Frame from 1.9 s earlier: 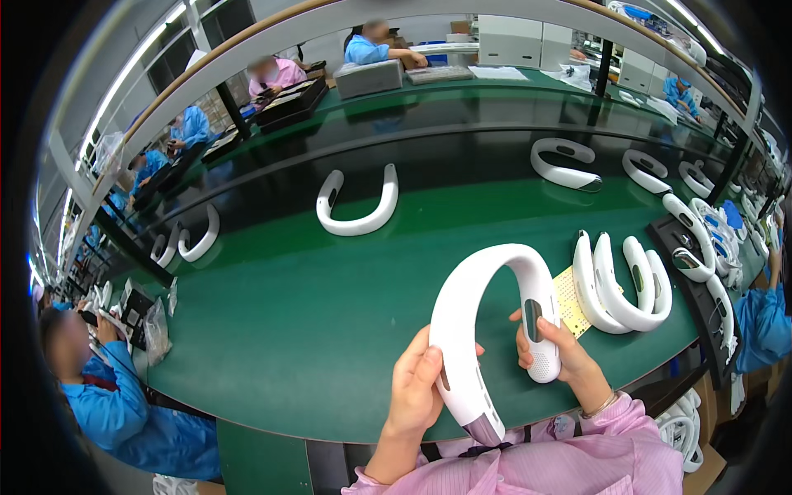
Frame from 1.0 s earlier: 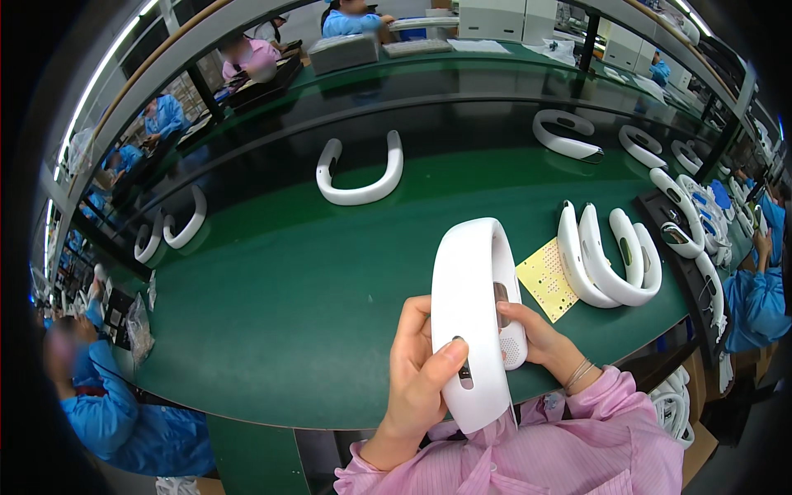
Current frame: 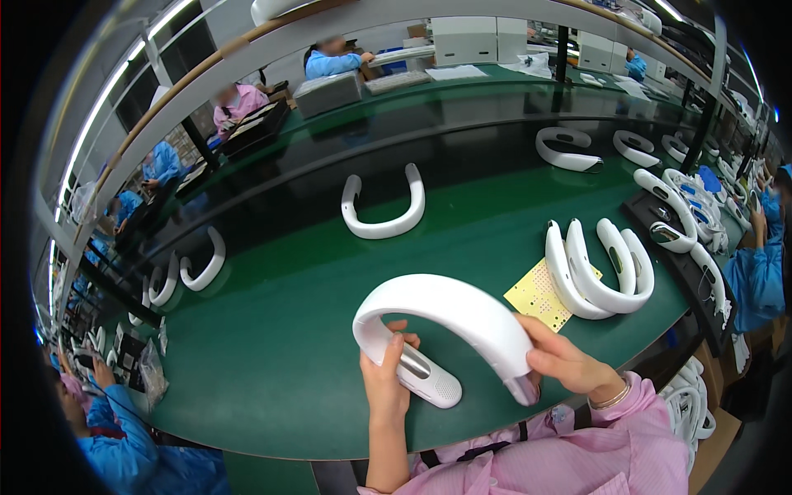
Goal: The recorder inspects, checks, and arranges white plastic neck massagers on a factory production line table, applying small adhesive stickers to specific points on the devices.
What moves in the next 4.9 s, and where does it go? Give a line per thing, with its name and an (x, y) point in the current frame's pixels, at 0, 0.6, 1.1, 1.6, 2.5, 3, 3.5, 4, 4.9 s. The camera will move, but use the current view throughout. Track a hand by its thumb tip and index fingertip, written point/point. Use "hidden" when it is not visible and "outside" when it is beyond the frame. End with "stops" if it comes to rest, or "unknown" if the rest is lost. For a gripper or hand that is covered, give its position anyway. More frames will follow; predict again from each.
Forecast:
white U-shaped neck massager: (406, 292) (461, 286) (506, 286) (467, 376) (343, 220) stops
white U-shaped neck massager: (385, 229) (385, 229) (385, 229) (385, 229) (459, 205) (504, 332) (434, 280) (421, 278) (425, 279)
left hand: (402, 338)/(388, 321) (431, 339)/(425, 326) (451, 404)/(395, 340) (331, 326)/(381, 327) (381, 328)/(388, 316) (451, 382)/(439, 328) (382, 368)/(417, 345) (383, 365)/(415, 338) (401, 357)/(427, 334)
right hand: (527, 355)/(501, 319) (492, 365)/(476, 328) (532, 305)/(537, 264) (503, 259)/(478, 285) (454, 208)/(458, 197) (527, 349)/(500, 316) (510, 318)/(490, 307) (499, 316)/(482, 315) (487, 314)/(477, 312)

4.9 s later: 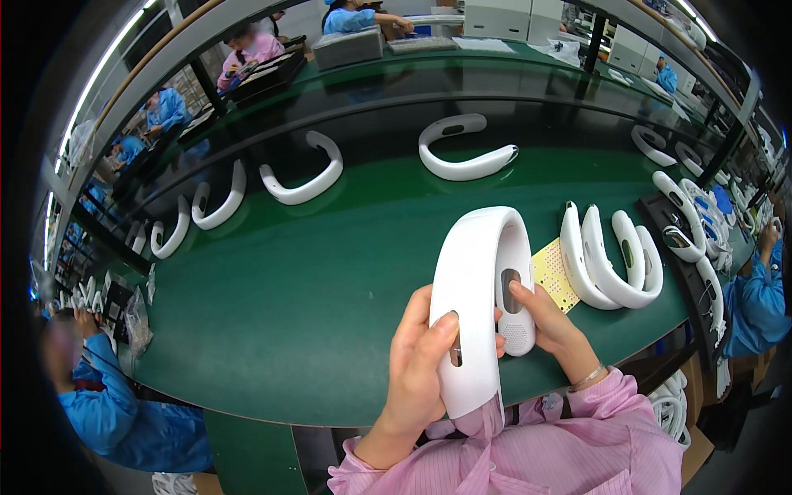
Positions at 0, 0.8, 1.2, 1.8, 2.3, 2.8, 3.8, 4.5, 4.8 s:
white U-shaped neck massager: (478, 231) (396, 258) (387, 247) (408, 231) (484, 260) (499, 307) (287, 267) (277, 248) (349, 142)
left hand: (444, 314)/(465, 293) (398, 314)/(390, 280) (390, 294)/(384, 272) (376, 340)/(356, 291) (336, 315)/(376, 298) (352, 384)/(349, 319) (357, 305)/(348, 281) (350, 285)/(335, 258) (318, 289)/(322, 265)
right hand: (510, 282)/(496, 280) (428, 409)/(417, 382) (420, 393)/(416, 362) (450, 359)/(436, 328) (485, 344)/(501, 314) (496, 308)/(510, 265) (535, 308)/(472, 327) (439, 380)/(418, 347) (454, 239)/(443, 212)

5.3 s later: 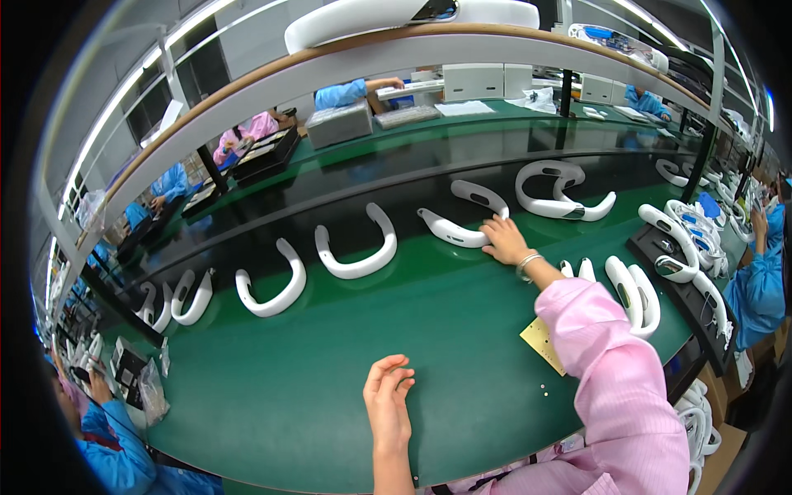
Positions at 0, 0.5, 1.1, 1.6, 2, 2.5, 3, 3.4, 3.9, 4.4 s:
white U-shaped neck massager: (493, 233) (533, 319) (432, 334) (414, 347) (421, 348) (425, 332) (373, 358) (421, 382) (398, 452) (481, 214)
left hand: (397, 371)/(400, 360) (461, 419)/(442, 380) (399, 403)/(428, 377) (419, 394)/(439, 365) (432, 406)/(441, 369) (365, 409)/(365, 366) (374, 387)/(378, 373) (359, 436)/(379, 385) (302, 376)/(353, 381) (348, 374)/(367, 362)
right hand: (488, 248)/(484, 229) (500, 403)/(477, 364) (505, 357)/(492, 355) (487, 358)/(474, 366) (480, 360)/(467, 364) (494, 362)/(486, 354) (479, 422)/(453, 363) (502, 360)/(507, 326) (481, 314)/(465, 334) (540, 200)/(531, 210)

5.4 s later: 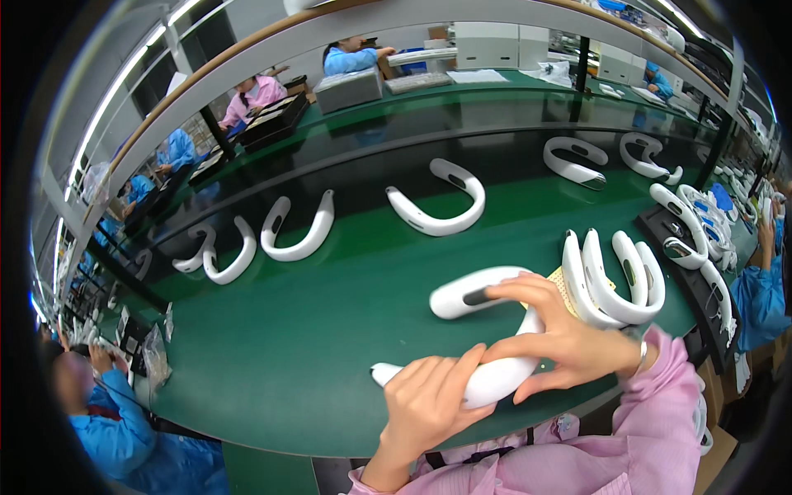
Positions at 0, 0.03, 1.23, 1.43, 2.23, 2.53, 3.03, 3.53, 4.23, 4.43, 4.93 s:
white U-shaped neck massager: (526, 344) (528, 345) (399, 280) (403, 276) (247, 349) (238, 352) (174, 388) (172, 400) (145, 394) (133, 381) (203, 286)
white U-shaped neck massager: (460, 223) (460, 223) (460, 223) (460, 223) (482, 303) (489, 355) stops
white U-shaped neck massager: (303, 249) (303, 249) (303, 249) (303, 249) (303, 249) (303, 249) (324, 343) (333, 396) stops
white U-shaped neck massager: (238, 266) (238, 266) (238, 266) (238, 266) (238, 266) (238, 266) (238, 266) (283, 252) (250, 373) (270, 388) (270, 388)
left hand: (491, 387)/(476, 349) (489, 393)/(474, 354) (360, 351)/(406, 334) (363, 354)/(407, 332) (263, 407)/(274, 389) (262, 404)/(273, 386) (227, 458)/(223, 435) (228, 478)/(221, 450) (209, 465)/(209, 442) (202, 447)/(205, 419) (254, 363)/(281, 323)
right hand: (517, 394)/(500, 348) (513, 401)/(498, 347) (484, 322)/(468, 337) (484, 318)/(465, 337) (460, 318)/(481, 296) (375, 253)/(368, 226) (362, 346)/(363, 327) (318, 256)/(307, 229) (278, 350)/(266, 344) (268, 340)/(264, 334) (361, 427)/(344, 377)

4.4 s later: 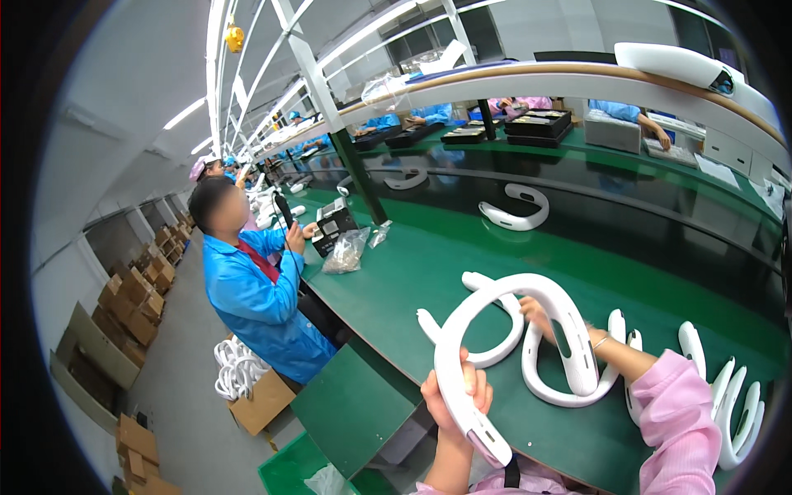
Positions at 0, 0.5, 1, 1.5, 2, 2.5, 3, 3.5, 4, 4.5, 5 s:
white U-shaped neck massager: (495, 290) (603, 267) (627, 286) (632, 298) (633, 302) (636, 319) (637, 322) (637, 324) (644, 338) (632, 344) (630, 347)
left hand: (427, 370)/(464, 352) (559, 334)/(593, 316) (598, 351)/(616, 335) (611, 361)/(625, 346) (611, 362)/(627, 349) (627, 376)/(629, 357) (627, 386)/(630, 364) (628, 389)/(628, 367) (608, 425)/(610, 413) (622, 449)/(640, 424) (619, 452)/(636, 429)
right hand: (528, 320)/(525, 313) (610, 419)/(622, 378) (615, 420)/(630, 384) (628, 423)/(639, 389) (631, 422)/(642, 389) (645, 430)/(651, 400) (649, 431)/(655, 403) (651, 423)/(654, 405) (651, 437)/(664, 414) (629, 454)/(646, 431) (629, 449)/(645, 434)

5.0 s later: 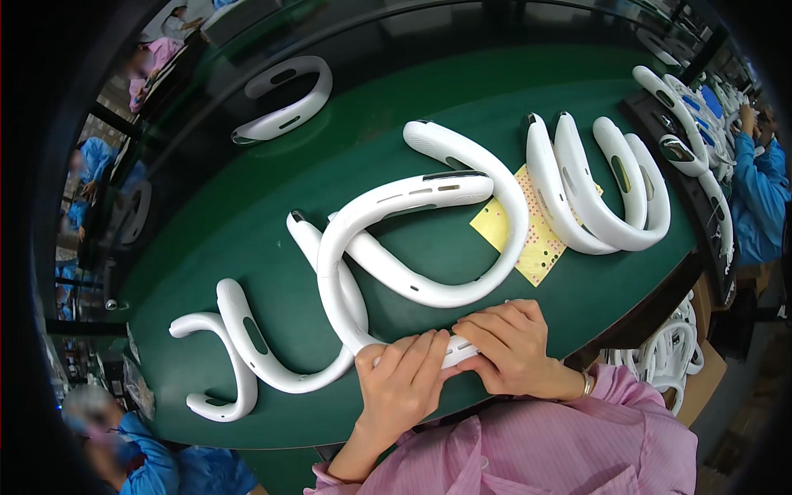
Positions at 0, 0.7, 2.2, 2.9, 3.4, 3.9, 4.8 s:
white U-shaped neck massager: (330, 254) (318, 269) (230, 285) (394, 431) (416, 436) (227, 327) (161, 222)
left hand: (449, 366)/(441, 335) (461, 363)/(444, 338) (276, 408)/(269, 343) (300, 437)/(273, 331) (221, 315)/(281, 279) (266, 297)/(275, 264) (231, 285)/(230, 253)
right hand: (456, 360)/(462, 327) (464, 352)/(460, 333) (504, 291)/(484, 248) (490, 322)/(513, 250) (436, 212)/(429, 212) (337, 166)/(337, 181) (354, 253)/(324, 236)

